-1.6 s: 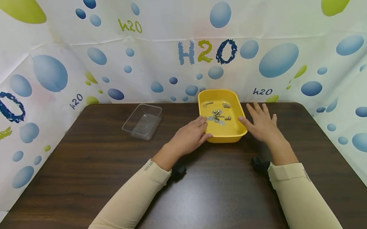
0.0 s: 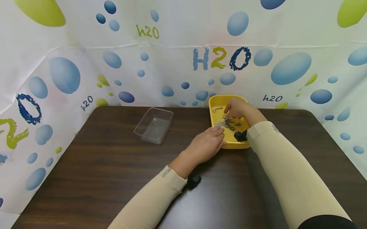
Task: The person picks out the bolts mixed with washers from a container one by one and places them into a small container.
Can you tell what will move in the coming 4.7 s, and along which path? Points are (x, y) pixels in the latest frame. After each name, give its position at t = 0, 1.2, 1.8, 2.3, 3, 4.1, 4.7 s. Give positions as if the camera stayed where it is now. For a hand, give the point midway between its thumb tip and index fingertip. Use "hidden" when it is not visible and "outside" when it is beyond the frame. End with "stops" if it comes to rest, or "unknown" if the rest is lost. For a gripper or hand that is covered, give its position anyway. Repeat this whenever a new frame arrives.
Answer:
small clear plastic container: (154, 125) (154, 125) (154, 125) (154, 125) (163, 125) stops
silver bolt: hidden hidden (221, 101) (207, 99) (182, 105) (163, 133) (161, 135)
left hand: (219, 141) (220, 140) (202, 129) (141, 122) (148, 131) (153, 127) (152, 127)
right hand: (221, 116) (220, 111) (215, 103) (202, 101) (177, 107) (158, 130) (157, 134)

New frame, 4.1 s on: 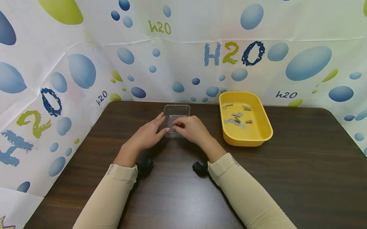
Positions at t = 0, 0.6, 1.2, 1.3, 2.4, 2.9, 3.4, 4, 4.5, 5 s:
right hand: (169, 126) (168, 129) (167, 129) (167, 129) (209, 107) (232, 103) (239, 109) (237, 117) (238, 122) (239, 127)

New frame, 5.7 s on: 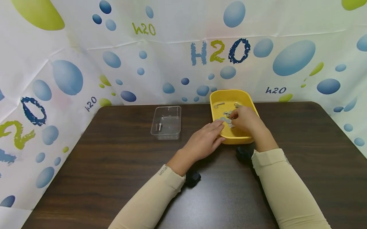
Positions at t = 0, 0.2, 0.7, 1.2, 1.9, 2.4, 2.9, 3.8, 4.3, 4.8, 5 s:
silver bolt: (229, 115) (228, 115) (223, 105) (194, 113) (162, 128) (163, 131) (163, 131) (168, 120) stops
left hand: (220, 132) (215, 129) (167, 120) (146, 122) (148, 124) (151, 124) unknown
right hand: (226, 120) (225, 118) (219, 107) (189, 112) (156, 127) (157, 130) (157, 131) (156, 134) (158, 133) (168, 124) (179, 117)

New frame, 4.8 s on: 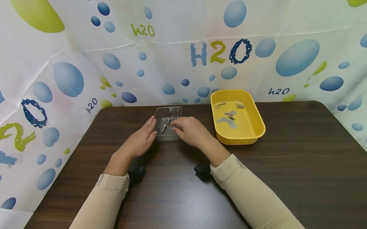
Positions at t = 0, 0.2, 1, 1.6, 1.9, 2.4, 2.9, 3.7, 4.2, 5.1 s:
left hand: (152, 126) (152, 125) (171, 124) (209, 129) (216, 132) unknown
right hand: (167, 127) (178, 119) (221, 108) (222, 115) (222, 119) (222, 121) (223, 123) (221, 121) (218, 119) (217, 115)

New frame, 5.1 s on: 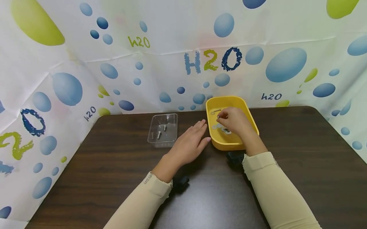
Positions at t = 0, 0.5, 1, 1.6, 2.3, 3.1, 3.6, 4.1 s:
silver bolt: (219, 117) (214, 112) (182, 123) (167, 133) (167, 136) (164, 131) stops
left hand: (204, 132) (183, 131) (155, 128) unknown
right hand: (212, 119) (207, 114) (176, 124) (162, 133) (162, 137) (164, 134) (204, 113) (218, 127)

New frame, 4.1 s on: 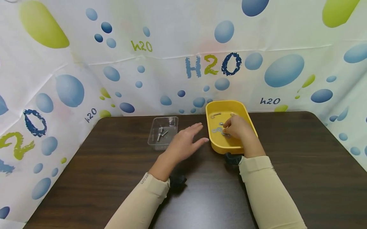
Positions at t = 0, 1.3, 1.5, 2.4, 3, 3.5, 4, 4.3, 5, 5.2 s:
silver bolt: hidden (222, 125) (221, 124) (202, 117) (175, 136) (169, 140) (168, 140) (169, 140) (169, 141) (167, 133)
right hand: (218, 130) (217, 130) (215, 126) (196, 119) (169, 136) (163, 141) stops

